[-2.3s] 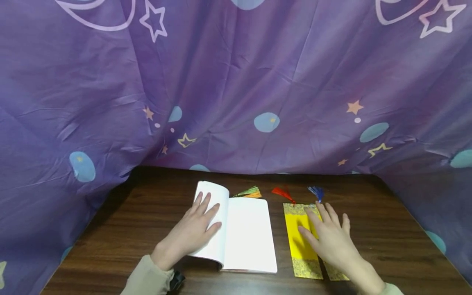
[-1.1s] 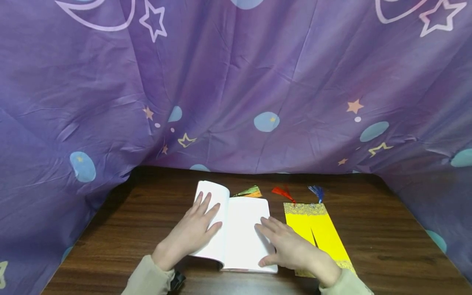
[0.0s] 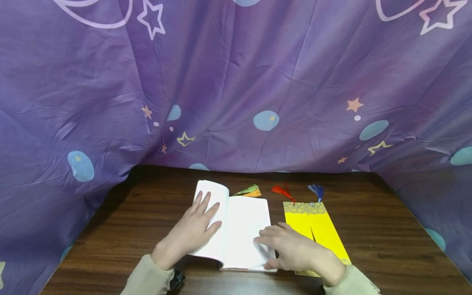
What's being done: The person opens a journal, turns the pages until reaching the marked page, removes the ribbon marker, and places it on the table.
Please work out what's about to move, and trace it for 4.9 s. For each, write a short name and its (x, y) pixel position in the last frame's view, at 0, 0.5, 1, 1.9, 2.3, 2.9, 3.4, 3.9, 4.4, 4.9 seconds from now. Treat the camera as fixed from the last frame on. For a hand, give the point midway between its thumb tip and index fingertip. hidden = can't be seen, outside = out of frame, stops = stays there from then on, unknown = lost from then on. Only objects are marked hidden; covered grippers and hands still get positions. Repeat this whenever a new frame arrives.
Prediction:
left hand: (227, 210) (230, 208) (238, 211) (239, 226) (230, 230) (219, 222) (213, 216) stops
right hand: (266, 252) (260, 236) (246, 221) (244, 209) (253, 218) (266, 237) (267, 250) (263, 253) (265, 252) (257, 238)

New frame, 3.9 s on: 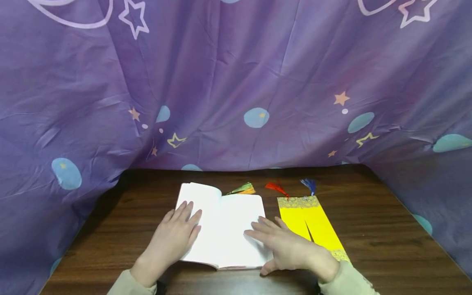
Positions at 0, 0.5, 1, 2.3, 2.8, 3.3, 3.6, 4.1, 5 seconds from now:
left hand: (209, 217) (208, 218) (210, 216) (240, 250) (230, 238) (225, 233) (222, 232) (216, 226) (215, 225)
right hand: (260, 250) (261, 249) (254, 235) (217, 217) (230, 204) (243, 207) (249, 207) (251, 210) (245, 217)

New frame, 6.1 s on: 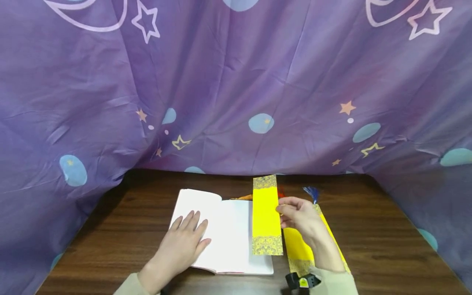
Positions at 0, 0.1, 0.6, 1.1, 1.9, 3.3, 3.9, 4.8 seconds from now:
yellow bookmark with green tassel: (266, 215) (274, 212) (311, 200) (325, 199) (351, 207) (350, 241) hidden (348, 241)
right hand: (282, 204) (291, 202) (326, 191) (339, 191) (363, 199) (360, 233) unknown

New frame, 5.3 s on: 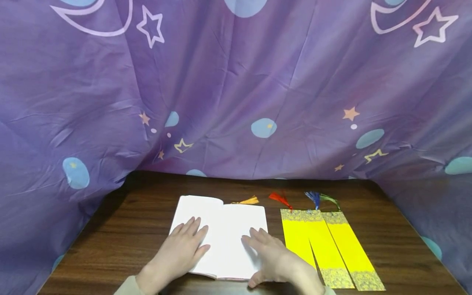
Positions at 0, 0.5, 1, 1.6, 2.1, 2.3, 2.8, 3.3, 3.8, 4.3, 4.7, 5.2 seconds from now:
left hand: (216, 233) (216, 233) (217, 233) (225, 226) (231, 236) (232, 239) (225, 237) (222, 242) (223, 243) (218, 242) stops
right hand: (251, 257) (254, 260) (256, 248) (244, 223) (243, 225) (239, 224) (225, 240) (221, 254) (239, 229) (252, 218) (252, 219) (246, 225)

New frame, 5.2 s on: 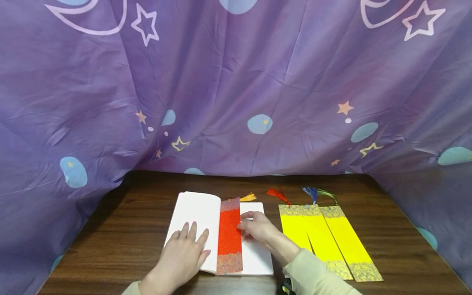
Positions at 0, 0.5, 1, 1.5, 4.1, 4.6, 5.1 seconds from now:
red bookmark with orange tassel: (230, 235) (233, 231) (247, 227) (281, 215) (374, 243) stops
right hand: (245, 221) (245, 219) (260, 215) (292, 203) (380, 233) (380, 234) (379, 222)

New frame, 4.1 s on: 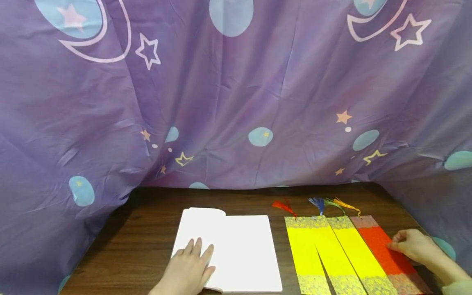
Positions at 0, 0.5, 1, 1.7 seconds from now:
right hand: (392, 243) (392, 244) (389, 231) unknown

